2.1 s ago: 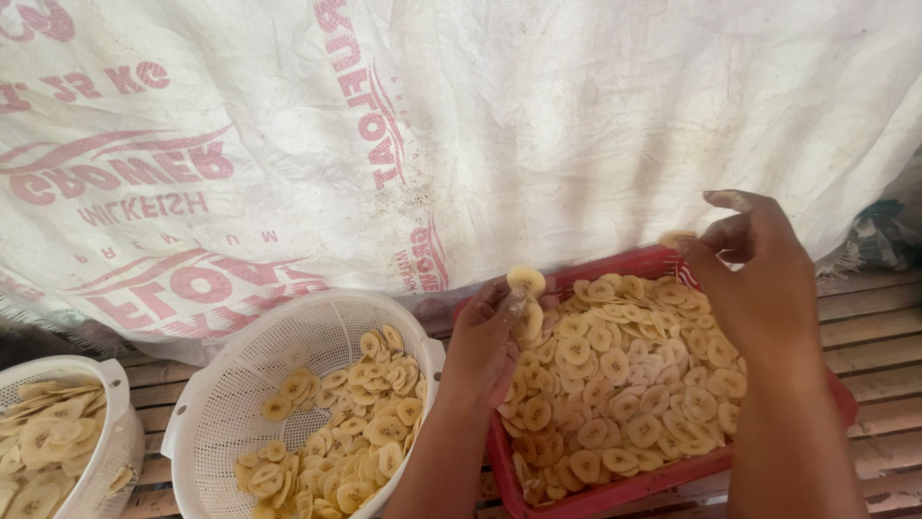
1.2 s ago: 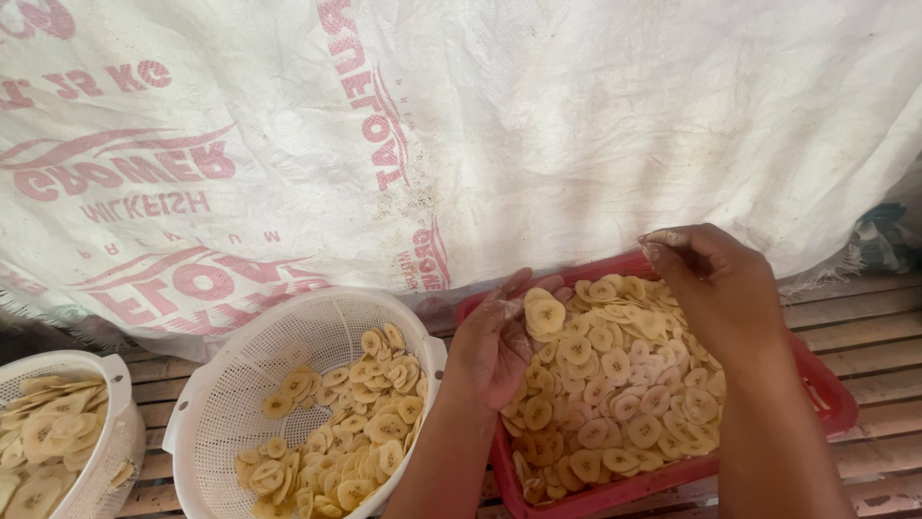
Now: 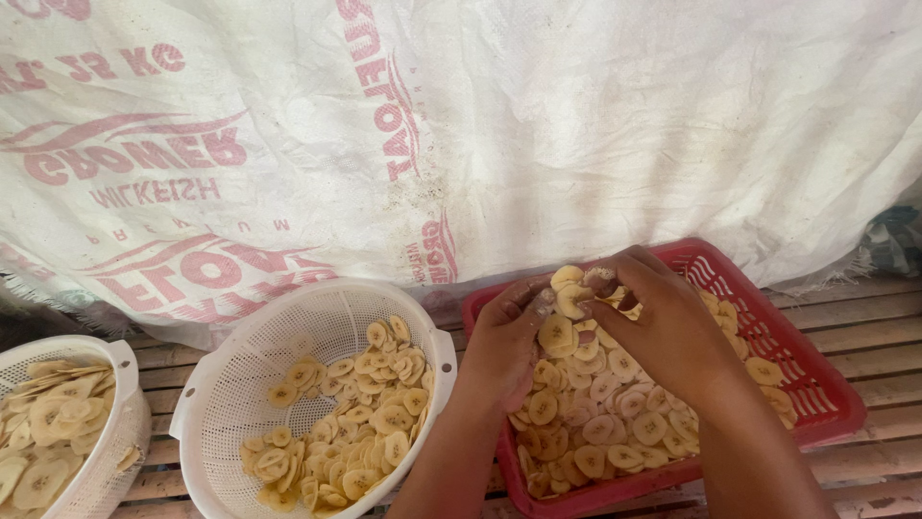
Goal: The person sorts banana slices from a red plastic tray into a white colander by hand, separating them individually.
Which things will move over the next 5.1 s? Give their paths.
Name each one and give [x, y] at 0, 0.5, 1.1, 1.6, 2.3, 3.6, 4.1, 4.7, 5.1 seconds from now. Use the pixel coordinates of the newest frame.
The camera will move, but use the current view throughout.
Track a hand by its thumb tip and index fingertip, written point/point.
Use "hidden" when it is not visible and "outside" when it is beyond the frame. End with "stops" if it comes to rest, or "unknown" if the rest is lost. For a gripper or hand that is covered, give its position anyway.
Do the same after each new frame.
bunch of banana slices: [565, 306] [575, 300] [545, 293] [576, 300] [575, 307] [525, 292] [530, 294] [517, 311] [529, 312]
left hand: [548, 294]/[569, 278] [550, 306]/[566, 293] [526, 287]/[545, 277] [556, 302]/[572, 279] [555, 302]/[561, 296] [510, 281]/[513, 259] [511, 308]/[520, 250] [497, 300]/[504, 248] [517, 300]/[517, 253]
right hand: [583, 302]/[592, 279] [574, 315]/[587, 294] [610, 298]/[604, 286] [593, 305]/[588, 280] [593, 285]/[599, 285] [555, 302]/[543, 267] [565, 298]/[556, 286] [539, 317]/[532, 294] [544, 320]/[535, 297]

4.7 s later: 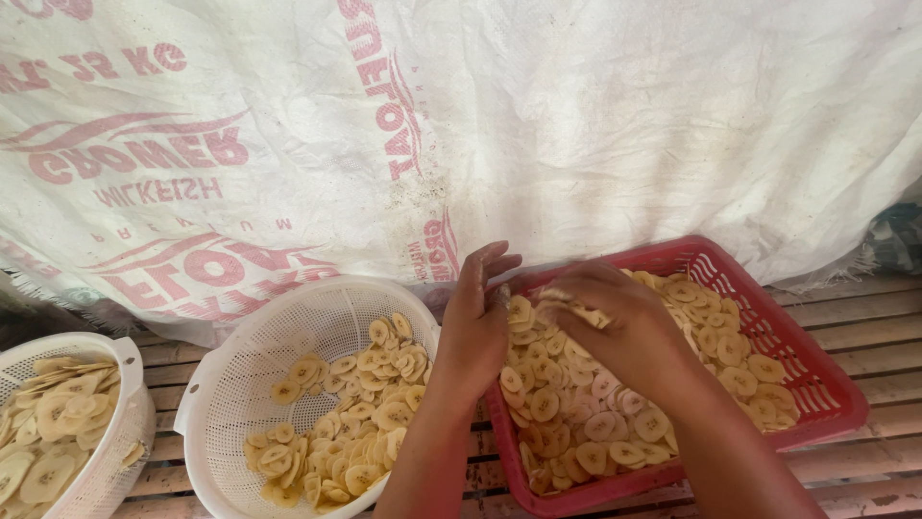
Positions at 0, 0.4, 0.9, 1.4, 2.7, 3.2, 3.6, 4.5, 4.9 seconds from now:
clump of banana slices: hidden hidden hidden hidden hidden hidden hidden [433, 346] [378, 312]
white plastic colander: [316, 396] [316, 396] [316, 396] [316, 396] [341, 398] [365, 404] [367, 411] [367, 421] [319, 393]
left hand: [500, 299]/[507, 247] [520, 299]/[521, 252] [526, 301]/[514, 241] [340, 326]/[333, 327] [394, 351]/[370, 348] [425, 392]/[408, 371] [436, 396]/[428, 376] [446, 363]/[443, 355] [378, 308]/[397, 295]
right hand: [543, 316]/[536, 293] [547, 319]/[539, 295] [572, 289]/[562, 265] [573, 289]/[569, 267] [559, 291]/[554, 277] [544, 322]/[543, 299] [539, 334]/[533, 305] [548, 325]/[543, 303] [549, 323]/[545, 297]

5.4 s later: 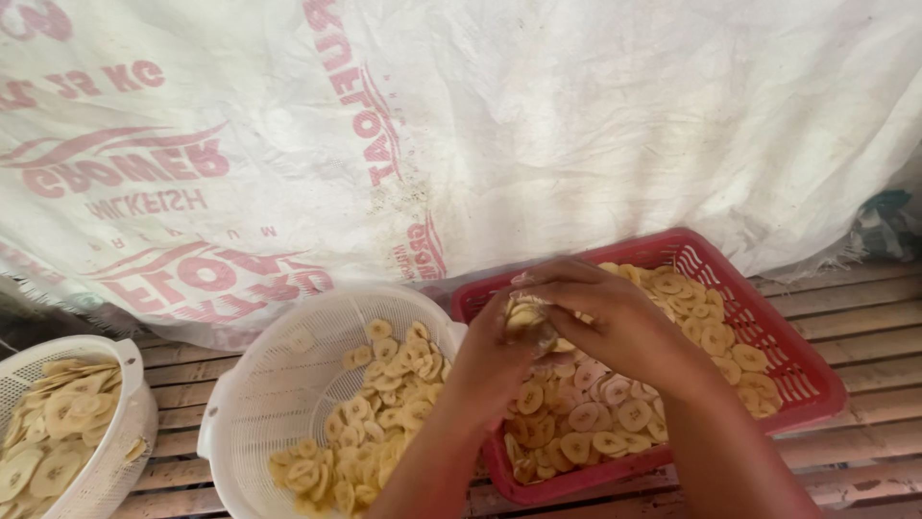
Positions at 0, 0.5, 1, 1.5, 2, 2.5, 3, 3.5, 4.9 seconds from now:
clump of banana slices: [527, 314] [522, 305] [500, 282] [507, 298] [509, 297] [505, 295] [518, 300] [513, 300] [481, 293]
left hand: [547, 324]/[549, 283] [504, 312]/[520, 282] [493, 289]/[512, 263] [474, 297]/[510, 276] [480, 295]/[516, 275] [483, 297]/[514, 275] [490, 297]/[523, 275] [492, 300]/[515, 278] [484, 314]/[487, 271]
right hand: [544, 316]/[522, 292] [559, 286]/[554, 271] [528, 303]/[521, 274] [543, 290]/[537, 276] [536, 308]/[525, 282] [532, 318]/[517, 289] [543, 289]/[536, 267] [571, 273]/[564, 260] [565, 338]/[546, 328]

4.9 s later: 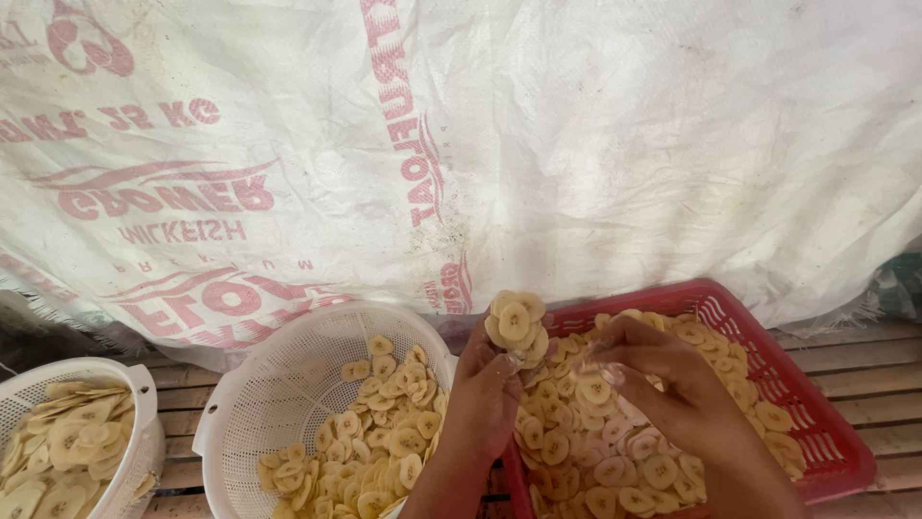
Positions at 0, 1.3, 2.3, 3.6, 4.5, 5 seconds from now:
clump of banana slices: [516, 326] [554, 357] [542, 363] [534, 355] [543, 352] [564, 363]
left hand: [520, 348]/[520, 303] [561, 360]/[572, 334] [525, 353]/[544, 340] [509, 346]/[536, 328] [522, 352]/[547, 325] [552, 367]/[569, 335]
right hand: [603, 376]/[584, 366] [578, 364]/[573, 332] [590, 367]/[585, 348] [610, 362]/[601, 338] [601, 379]/[595, 363] [574, 365]/[585, 317]

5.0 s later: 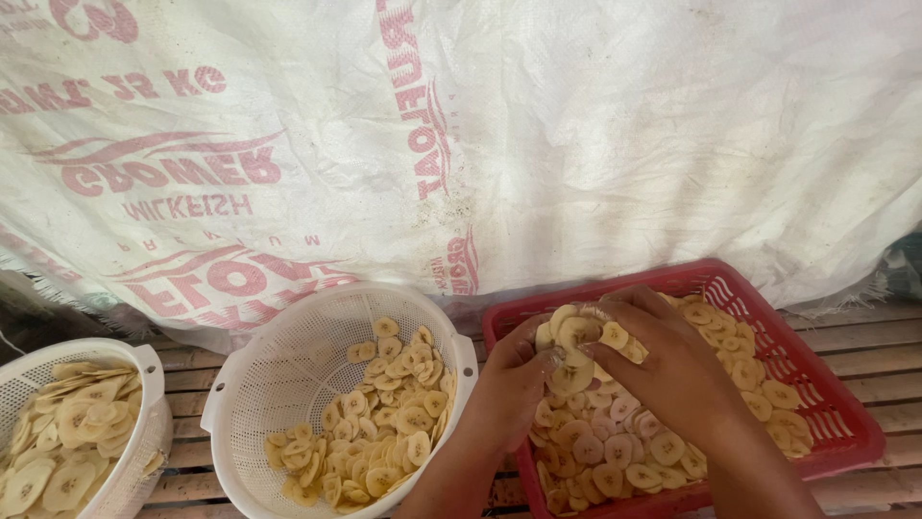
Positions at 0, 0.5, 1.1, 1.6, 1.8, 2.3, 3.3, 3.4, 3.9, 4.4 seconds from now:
clump of banana slices: [572, 343] [554, 335] [566, 345] [537, 334] [558, 369] [561, 357] [561, 349] [565, 349] [574, 344] hidden
left hand: [561, 347]/[577, 315] [547, 340]/[566, 313] [543, 336]/[567, 321] [526, 317]/[549, 312] [561, 346]/[572, 339] [539, 344]/[563, 321] [536, 351]/[527, 296] [536, 351]/[527, 296] [570, 358]/[550, 304] [454, 335]/[468, 314]
right hand: [582, 344]/[593, 297] [598, 360]/[591, 329] [587, 339]/[596, 304] [613, 362]/[615, 332] [607, 347]/[605, 298] [601, 354]/[602, 338] [578, 345]/[584, 321] [585, 348]/[584, 314] [589, 361]/[584, 329] [603, 360]/[599, 342]

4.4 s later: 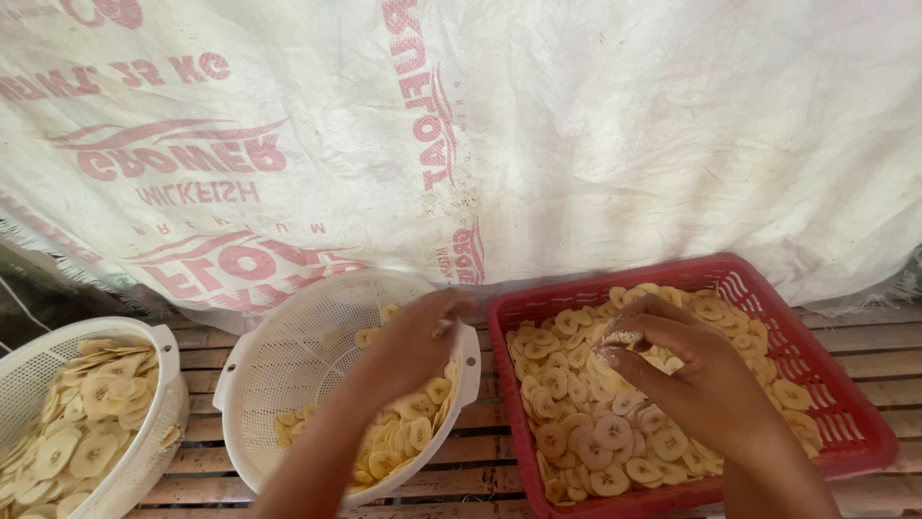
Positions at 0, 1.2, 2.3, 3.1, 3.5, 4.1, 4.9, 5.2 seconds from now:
handful of banana slices: hidden [416, 348] [522, 287] [532, 299] [532, 297] [533, 291] [571, 306] [576, 311]
left hand: [460, 326]/[475, 305] [403, 366]/[410, 339] [518, 295]/[516, 272] [553, 318]/[538, 286] [541, 300]/[541, 286] [548, 320]/[532, 279] [567, 333]/[573, 294] [568, 330]/[580, 296]
right hand: [609, 355]/[606, 337] [652, 383]/[644, 356] [619, 330]/[610, 319] [591, 349]/[593, 334] [596, 356]/[589, 336] [601, 389]/[596, 369] [604, 334]/[603, 313] [594, 334]/[591, 312]

